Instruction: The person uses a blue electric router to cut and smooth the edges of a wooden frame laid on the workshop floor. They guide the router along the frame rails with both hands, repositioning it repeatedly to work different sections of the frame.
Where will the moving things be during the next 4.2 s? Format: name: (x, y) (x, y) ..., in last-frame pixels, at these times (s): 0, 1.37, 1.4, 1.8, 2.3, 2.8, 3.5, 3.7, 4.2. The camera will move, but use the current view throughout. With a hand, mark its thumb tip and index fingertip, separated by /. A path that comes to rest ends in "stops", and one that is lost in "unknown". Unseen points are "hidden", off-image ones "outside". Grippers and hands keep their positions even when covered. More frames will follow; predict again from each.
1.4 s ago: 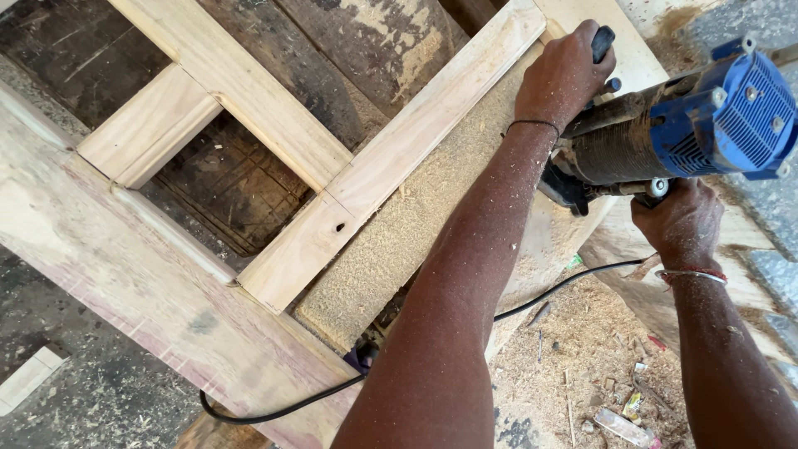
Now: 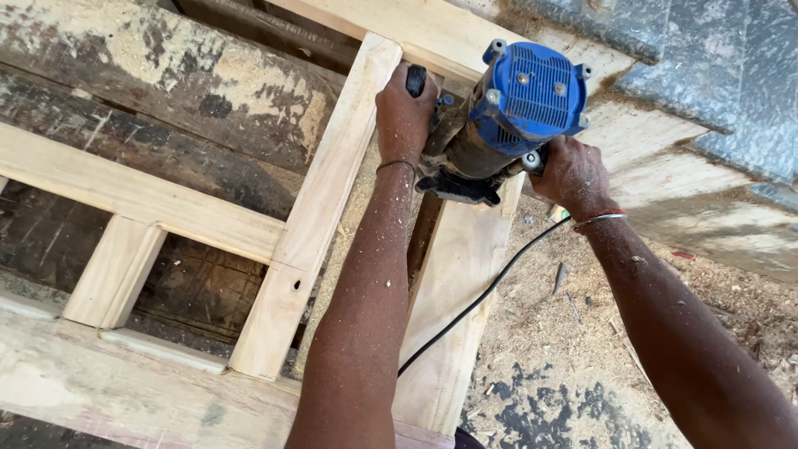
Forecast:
blue electric router: (505, 122) (505, 140) (505, 141) (505, 146) (501, 153) (504, 157) (503, 170) stops
left hand: (431, 77)/(421, 83) (426, 98)/(417, 102) (426, 99)/(417, 104) (424, 103)/(413, 109) (420, 111)/(411, 117) (420, 115)/(410, 122) (418, 129)/(407, 135) (417, 131)/(405, 138) (413, 137)/(403, 146)
right hand: (529, 166)/(546, 147) (529, 184)/(542, 167) (529, 185)/(542, 169) (526, 188)/(540, 170) (524, 192)/(537, 176) (528, 195)/(537, 181) (527, 206)/(537, 199) (527, 210)/(538, 203) (524, 212)/(538, 207)

